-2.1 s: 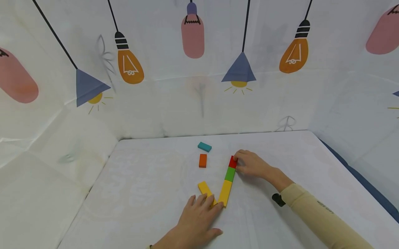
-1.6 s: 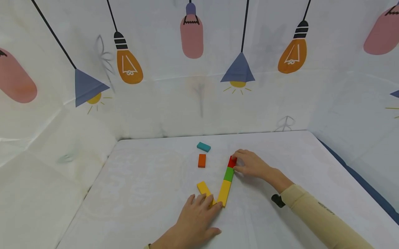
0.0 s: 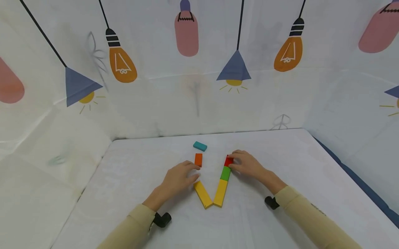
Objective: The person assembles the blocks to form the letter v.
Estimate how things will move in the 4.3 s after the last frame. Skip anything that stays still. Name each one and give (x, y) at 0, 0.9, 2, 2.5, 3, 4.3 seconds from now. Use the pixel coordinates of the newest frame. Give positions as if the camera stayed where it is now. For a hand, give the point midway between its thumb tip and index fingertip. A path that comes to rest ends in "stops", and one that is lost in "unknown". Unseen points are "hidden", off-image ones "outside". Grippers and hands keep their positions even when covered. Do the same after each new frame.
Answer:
orange block: (198, 160) (198, 160) (198, 161) (197, 161) (195, 163) (194, 170)
left hand: (199, 175) (196, 162) (200, 163) (199, 164) (196, 166) (196, 174)

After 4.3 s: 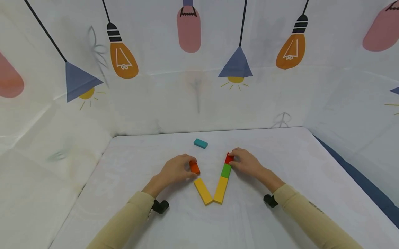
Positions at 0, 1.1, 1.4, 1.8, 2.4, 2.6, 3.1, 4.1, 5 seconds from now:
left hand: (197, 171) (194, 176) (195, 176) (195, 175) (195, 177) (195, 178) (195, 178) (191, 160) (196, 149)

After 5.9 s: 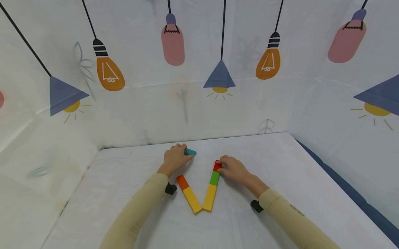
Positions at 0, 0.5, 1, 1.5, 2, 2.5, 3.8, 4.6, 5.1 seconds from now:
teal block: (190, 152) (190, 152) (190, 152) (190, 153) (189, 155) (185, 157) (178, 164) (177, 168) (176, 169)
left hand: (189, 156) (191, 156) (191, 155) (190, 156) (189, 157) (185, 160) (179, 167) (178, 172) (177, 174)

